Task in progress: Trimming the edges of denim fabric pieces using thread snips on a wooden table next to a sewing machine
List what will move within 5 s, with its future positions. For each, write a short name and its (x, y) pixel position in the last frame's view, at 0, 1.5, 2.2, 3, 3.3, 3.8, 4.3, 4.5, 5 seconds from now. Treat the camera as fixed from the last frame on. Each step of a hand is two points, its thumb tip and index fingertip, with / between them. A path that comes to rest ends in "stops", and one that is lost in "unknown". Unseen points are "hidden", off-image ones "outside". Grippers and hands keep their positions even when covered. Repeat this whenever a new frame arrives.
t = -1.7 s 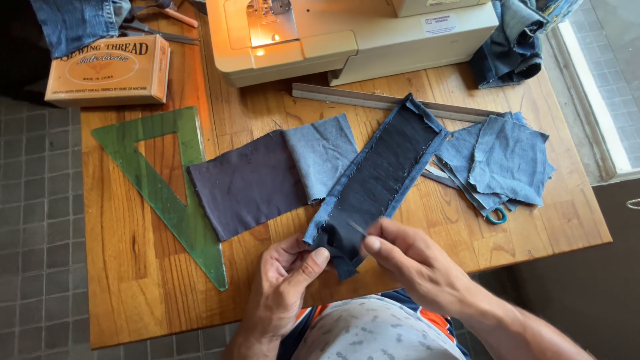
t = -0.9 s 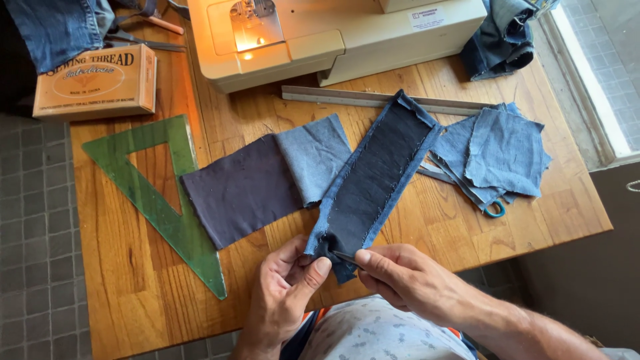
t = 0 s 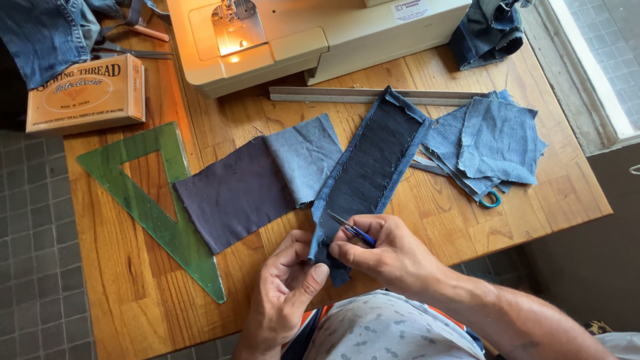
blue-handled thread snips: (355, 231) (361, 270) (360, 270) (358, 267) (380, 267) (370, 279) (367, 281) stops
left hand: (323, 269)/(334, 258) (331, 272)/(324, 283) (332, 269)/(328, 276) (333, 271)/(334, 270) (326, 272)/(329, 262) (326, 273)/(328, 261) (324, 278)/(305, 271) (328, 280)/(310, 274) (328, 276)/(313, 269)
right hand: (330, 246)/(347, 255) (365, 267)/(388, 299) (365, 266)/(388, 299) (366, 265)/(386, 295) (376, 281)/(370, 266) (364, 293)/(364, 262) (360, 294)/(361, 262) (358, 287)/(361, 258) (359, 292)/(360, 259)

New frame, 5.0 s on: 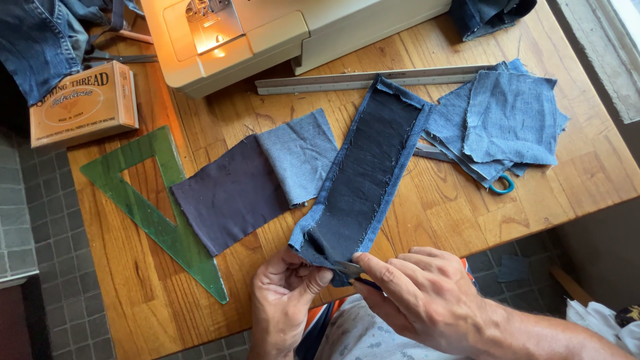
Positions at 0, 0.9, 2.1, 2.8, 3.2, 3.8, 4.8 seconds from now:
blue-handled thread snips: (362, 275) (344, 236) (357, 270) (340, 235) (349, 235) (351, 237) (360, 268)
left hand: (330, 271)/(315, 264) (333, 272)/(332, 257) (331, 276)/(337, 262) (323, 272)/(326, 263) (344, 278)/(335, 272) (335, 273)/(334, 269) (329, 271)/(331, 272)
right hand: (359, 290)/(357, 256) (329, 254)/(336, 257) (361, 287)/(360, 258) (339, 251)/(338, 254) (335, 250)/(344, 253) (342, 251)/(348, 257) (359, 282)/(361, 252)

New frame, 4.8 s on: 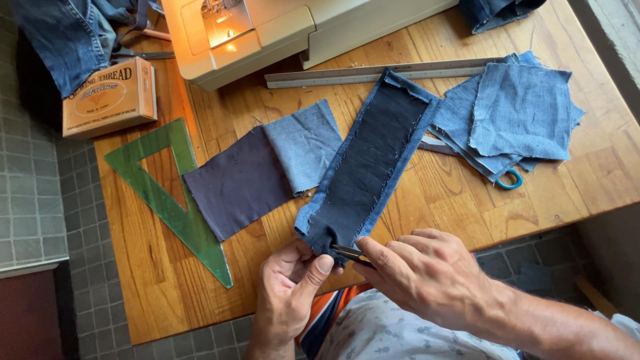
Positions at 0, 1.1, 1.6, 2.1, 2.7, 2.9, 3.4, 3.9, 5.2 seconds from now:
blue-handled thread snips: (357, 256) (355, 236) (363, 269) (358, 266) (346, 237) (348, 230) (353, 232) (367, 236) (359, 267)
left hand: (328, 259)/(331, 261) (324, 265)/(333, 236) (327, 266)/(336, 249) (328, 264)/(336, 247) (327, 269)/(330, 227) (317, 267)/(330, 233) (342, 263)/(342, 242) (330, 267)/(334, 259) (339, 267)/(338, 264)
right hand: (357, 270)/(359, 241) (346, 257)/(342, 245) (364, 284)/(367, 253) (358, 280)/(359, 249) (338, 253)/(342, 253) (334, 245)/(341, 254) (338, 245)/(346, 250) (357, 260)/(357, 243) (363, 283)/(368, 249)

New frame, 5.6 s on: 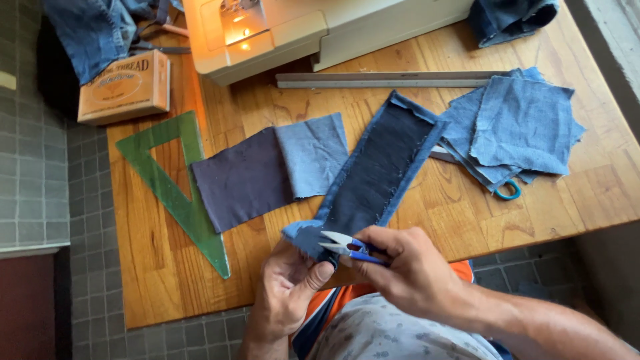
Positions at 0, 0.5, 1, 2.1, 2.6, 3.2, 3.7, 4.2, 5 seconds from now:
long dark denim strip with blue edges: (372, 179) (369, 175) (365, 178) (372, 198) (368, 197) (283, 212) (291, 210) stops
blue-handled thread snips: (355, 248) (358, 234) (353, 250) (437, 283) (440, 284) (401, 274) (403, 271) (414, 269) (390, 275)
left hand: (328, 264)/(323, 258) (317, 263)/(331, 243) (330, 266)/(322, 264) (371, 290)/(384, 290) (368, 292)/(381, 295) (299, 239)/(295, 231) (336, 252)/(357, 243) (357, 260)/(362, 256) (354, 255)/(351, 259)
right hand: (351, 261)/(347, 261) (358, 246)/(347, 238) (333, 273)/(343, 262) (417, 287)/(418, 285) (420, 283)/(415, 290) (391, 285)/(393, 289) (362, 275)/(370, 255) (372, 264)/(369, 264) (401, 280)/(378, 309)

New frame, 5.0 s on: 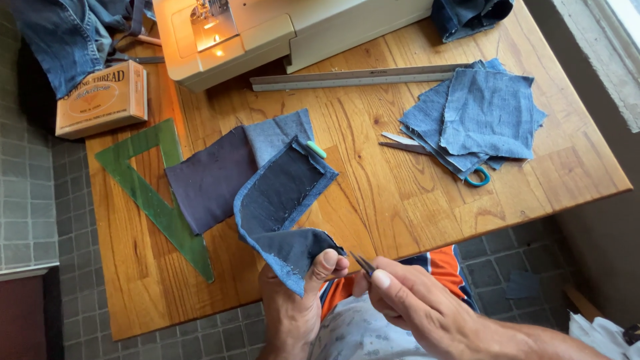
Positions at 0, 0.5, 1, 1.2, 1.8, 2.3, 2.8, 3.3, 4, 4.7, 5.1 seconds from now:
blue-handled thread snips: (368, 267) (364, 262) (364, 261) (364, 260) (364, 258) (363, 259) (361, 259) (362, 261) (381, 249) (380, 248) (370, 278)
left hand: (334, 250)/(333, 256) (348, 255)/(339, 262) (347, 254)/(341, 264) (348, 255)/(340, 266) (347, 255)/(340, 264) (348, 253)/(343, 260) (345, 255)/(336, 260) (344, 256)/(336, 258) (348, 265)/(341, 271) (340, 260)/(350, 266) (338, 254)/(337, 260)
right hand: (378, 271)/(359, 302) (376, 262)/(382, 306) (375, 262)/(387, 305) (375, 263)/(386, 304) (370, 263)/(385, 297) (372, 260)/(385, 301) (370, 261)/(382, 300) (371, 265)/(383, 300) (351, 257)/(353, 263) (356, 249)/(358, 262) (378, 268)/(389, 303)

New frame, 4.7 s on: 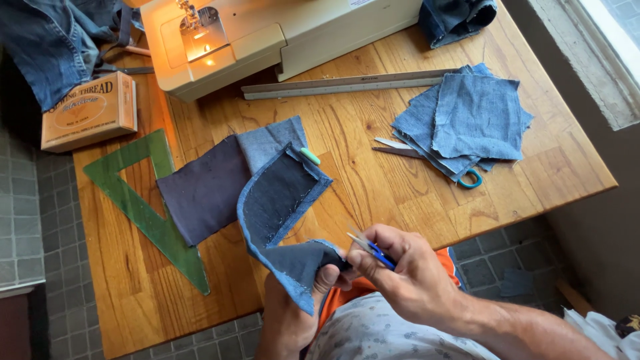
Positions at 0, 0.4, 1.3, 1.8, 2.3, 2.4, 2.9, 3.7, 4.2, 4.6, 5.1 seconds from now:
blue-handled thread snips: (374, 251) (365, 281) (356, 264) (355, 262) (356, 263) (356, 262) (352, 260) stops
left hand: (334, 264)/(345, 270) (333, 259)/(331, 264) (334, 257)/(335, 263) (336, 256)/(335, 264) (334, 258)/(333, 262) (335, 259)/(333, 261) (338, 260)/(340, 266) (338, 256)/(345, 255) (337, 255)/(345, 256) (336, 253)/(347, 256) (335, 254)/(351, 258)
right hand: (350, 253)/(352, 266) (372, 271)/(384, 306) (361, 261)/(394, 296) (360, 259)/(389, 294) (365, 259)/(391, 294) (364, 259)/(390, 294) (358, 259)/(382, 294) (359, 260)/(351, 294) (360, 258)/(380, 293) (359, 256)/(379, 293) (358, 260)/(344, 285)

